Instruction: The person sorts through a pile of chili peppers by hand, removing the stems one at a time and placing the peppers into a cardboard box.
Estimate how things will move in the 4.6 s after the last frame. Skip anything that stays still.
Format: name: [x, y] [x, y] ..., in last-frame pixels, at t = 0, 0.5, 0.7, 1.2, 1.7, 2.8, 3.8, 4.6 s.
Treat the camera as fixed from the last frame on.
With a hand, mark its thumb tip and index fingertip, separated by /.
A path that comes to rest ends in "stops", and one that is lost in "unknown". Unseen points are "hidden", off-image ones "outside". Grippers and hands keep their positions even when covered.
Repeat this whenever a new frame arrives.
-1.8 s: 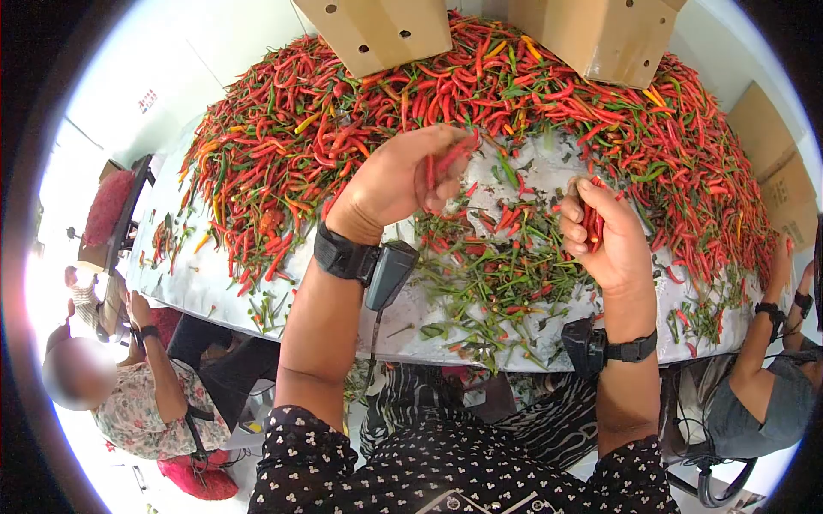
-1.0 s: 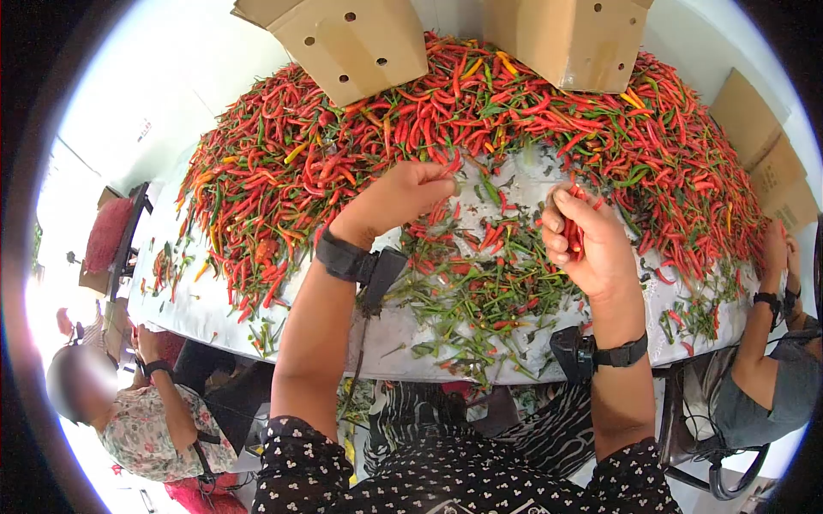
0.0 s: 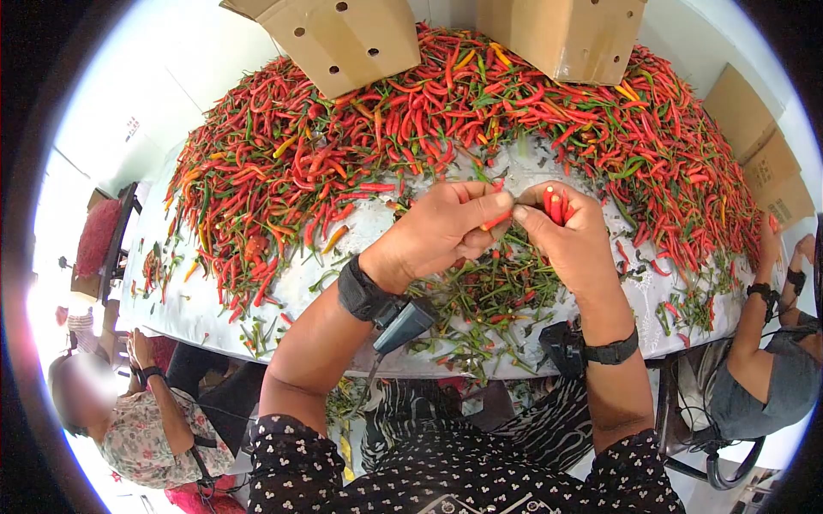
handful of red chili peppers: [554, 207] [561, 208] [572, 203] [572, 227] [566, 215] [575, 214] [546, 238] [560, 210]
handful of red chili pieces: [494, 218] [474, 199] [435, 178] hidden hidden [368, 169] [464, 187] [471, 208]
red chili pepper: hidden hidden hidden hidden hidden hidden [500, 213] [530, 198]
left hand: [504, 195]/[501, 212] [472, 194]/[485, 199] [436, 174]/[448, 174] [421, 187]/[413, 184] [443, 206]/[431, 206] [383, 185]/[375, 175] [495, 201]/[497, 202] [507, 220]/[496, 227]
right hand: [519, 214]/[520, 210] [533, 213]/[525, 217] [543, 206]/[531, 204] [558, 192]/[544, 199] [565, 176]/[550, 189] [572, 177]/[552, 187] [521, 206]/[521, 218] [524, 202]/[530, 208]

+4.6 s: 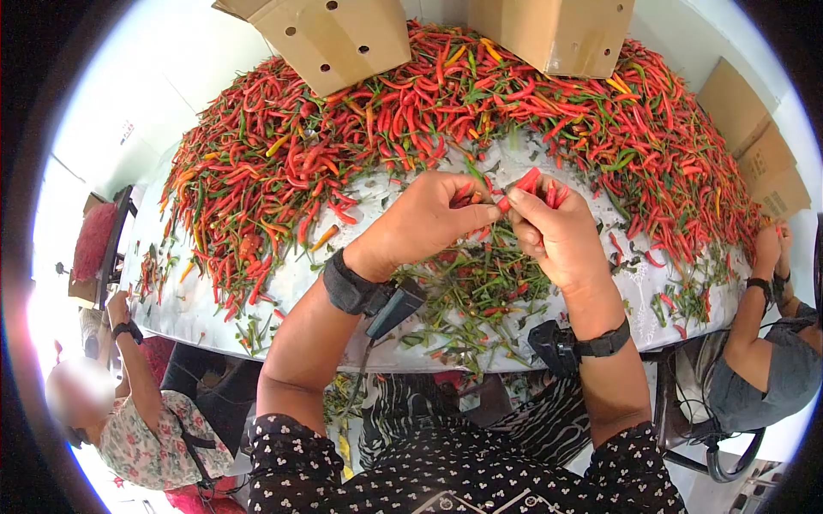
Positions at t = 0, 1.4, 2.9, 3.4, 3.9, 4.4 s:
handful of red chili peppers: [550, 200] [653, 213] [622, 194] [625, 199] [644, 208] [613, 210]
handful of red chili pieces: [462, 200] [445, 214] hidden hidden hidden hidden
pile of green chili stems: [478, 285] [478, 285] [478, 285] [478, 285] [490, 296] [379, 333]
red chili pepper: [519, 189] [642, 184] [609, 159] [616, 163] [632, 174] [598, 176]
left hand: [498, 211]/[487, 219] [470, 207]/[468, 208] unknown
right hand: [514, 193]/[520, 199] [658, 178]/[644, 188] [621, 152]/[613, 169] [628, 157]/[614, 171] [645, 166]/[631, 179] [611, 166]/[599, 182]

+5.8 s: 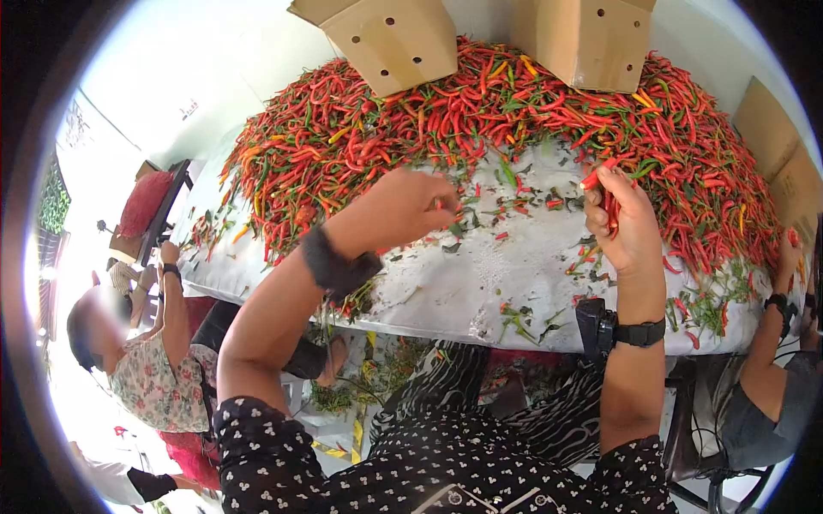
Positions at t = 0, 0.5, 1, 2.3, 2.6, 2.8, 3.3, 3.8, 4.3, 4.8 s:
handful of red chili peppers: [610, 209] [620, 198] [584, 200] [549, 223] [529, 222] [545, 211] [656, 202] [693, 217] [671, 215] [643, 217]
red chili pepper: [595, 177] [604, 166] [566, 173] hidden hidden hidden hidden hidden hidden hidden
slender red chili pepper: hidden hidden [371, 226] [396, 210] [495, 203] [516, 202] [642, 182] hidden hidden hidden
left hand: [446, 217]/[446, 209] [505, 226]/[511, 213] [365, 306]/[368, 292] [385, 233]/[382, 229] [477, 231]/[473, 226] [496, 231]/[490, 227] [594, 186]/[575, 189] [610, 280]/[611, 256] [530, 343]/[541, 322] [406, 267]/[413, 239]
right hand: [604, 168]/[598, 182] [617, 156]/[608, 169] [576, 163]/[574, 176] [543, 185]/[531, 197] [508, 199]/[507, 207] [518, 206]/[519, 208] [629, 187]/[632, 190] [699, 188]/[697, 198] [672, 179]/[673, 189] [646, 178]/[644, 190]

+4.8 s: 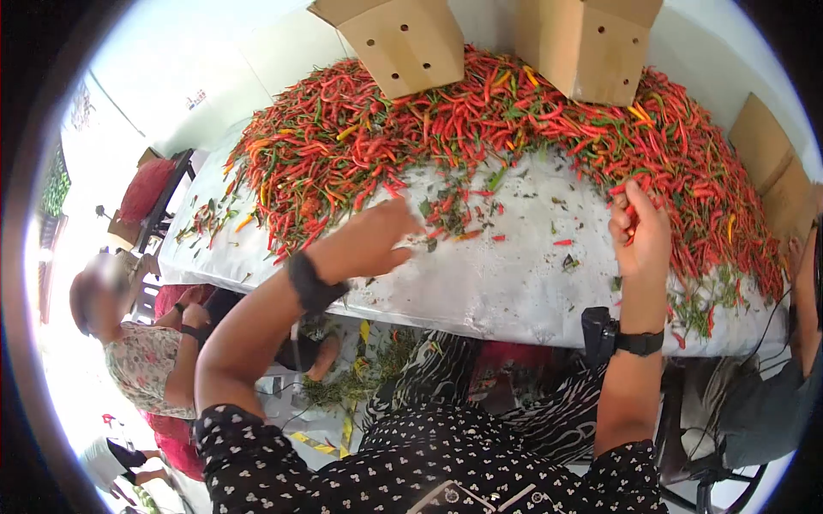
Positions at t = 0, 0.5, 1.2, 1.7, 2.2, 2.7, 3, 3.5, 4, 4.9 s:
handful of red chili peppers: [630, 218] [585, 192] [581, 186] [599, 176] [593, 180] [588, 185] [591, 185] [580, 185] [579, 198] [550, 207]
clump of chili peppers with stems: hidden hidden [482, 84] [511, 81] [506, 92] [482, 169] [472, 171] [470, 207] [493, 217] [493, 217]
yellow chili pepper: hidden hidden hidden hidden hidden hidden [466, 159] [475, 203] [475, 205] [524, 181]
left hand: [409, 257]/[417, 232] [408, 244]/[409, 236] [453, 152]/[461, 111] [521, 115]/[538, 74] [511, 113]/[529, 85] [472, 192]/[495, 162] [468, 129]/[454, 97] [462, 191]/[471, 167] [433, 185]/[439, 166] [507, 190]/[509, 176]
right hand: [633, 183]/[631, 193] [576, 163]/[576, 167] [574, 162]/[574, 169] [595, 161]/[592, 167] [588, 162]/[586, 168] [585, 163]/[586, 171] [587, 163]/[588, 169] [575, 164]/[574, 171] [583, 173]/[572, 175] [534, 182]/[535, 186]

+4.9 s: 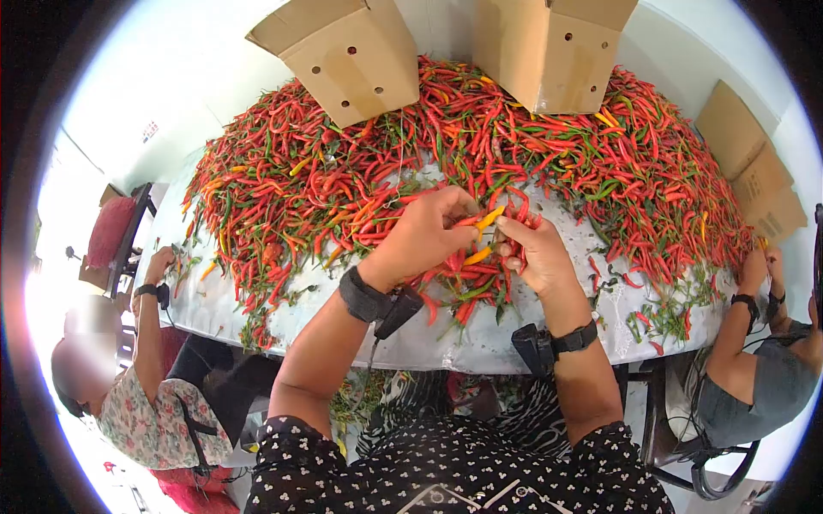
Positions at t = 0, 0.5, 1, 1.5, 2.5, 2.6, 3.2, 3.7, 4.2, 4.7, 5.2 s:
handful of red chili peppers: [519, 244] [534, 226] [535, 225] [551, 229] [523, 231] [519, 234] [531, 237] hidden hidden hidden hidden
yellow chili pepper: [490, 218] [508, 212] [509, 213] [540, 204] [511, 243] [513, 251] [524, 239] hidden hidden hidden hidden
curved yellow chili pepper: [477, 256] [477, 256] [477, 256] [481, 256] [489, 238] [491, 242] [517, 218] outside hidden hidden hidden
orange-red chili pepper: hidden hidden hidden hidden hidden hidden hidden hidden [495, 256] [500, 257] [506, 220]
left hand: [473, 232]/[475, 215] [480, 235]/[480, 232] [483, 238]/[485, 233] [476, 247]/[476, 243] [474, 204]/[488, 208] [478, 206]/[489, 211] [462, 192]/[466, 207] [462, 193]/[466, 209] [461, 192]/[467, 208] [459, 192]/[464, 204] [480, 216]/[486, 215]
right hand: [501, 219]/[502, 222] [516, 207]/[513, 207] [519, 205]/[515, 204] [553, 196]/[547, 201] [502, 222]/[498, 223] [496, 228]/[495, 232] [521, 211]/[515, 212] unknown

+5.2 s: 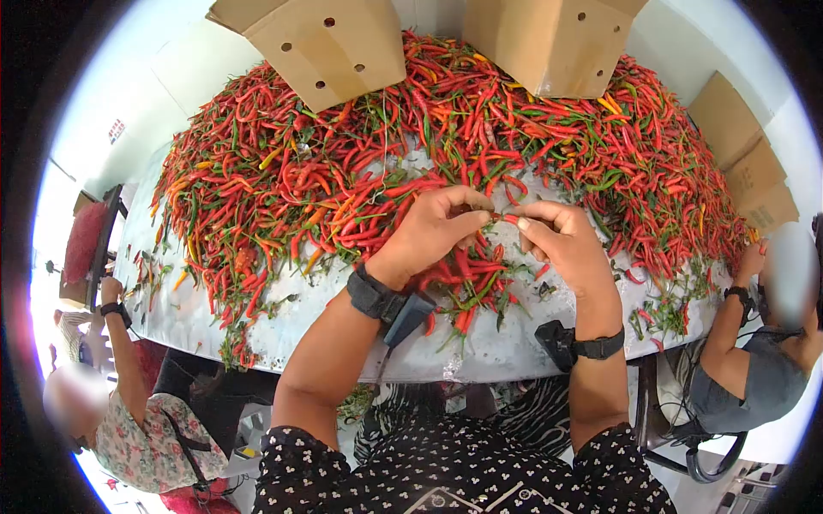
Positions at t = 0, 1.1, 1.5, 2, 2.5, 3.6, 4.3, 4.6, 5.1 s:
orange-red chili pepper: [513, 220] [545, 206] [553, 229] hidden hidden [542, 226] [540, 230] [547, 222] [554, 224]
red chili pepper: hidden hidden hidden [470, 318] [570, 227] [513, 239] [502, 231] [522, 221] [533, 237]
left hand: [483, 215]/[489, 213] [505, 243]/[505, 246] [322, 287]/[327, 275] [381, 350]/[388, 322] [454, 226]/[462, 209] [502, 218]/[502, 219] [482, 204]/[477, 203] [464, 220]/[468, 210] [490, 217]/[489, 219]
right hand: [520, 225]/[513, 224] [557, 202]/[548, 205] [567, 212]/[551, 216] [474, 324]/[469, 327] [568, 193]/[546, 196] [514, 232]/[505, 232] [510, 234]/[506, 238] [526, 226]/[521, 222] [522, 227]/[519, 224]

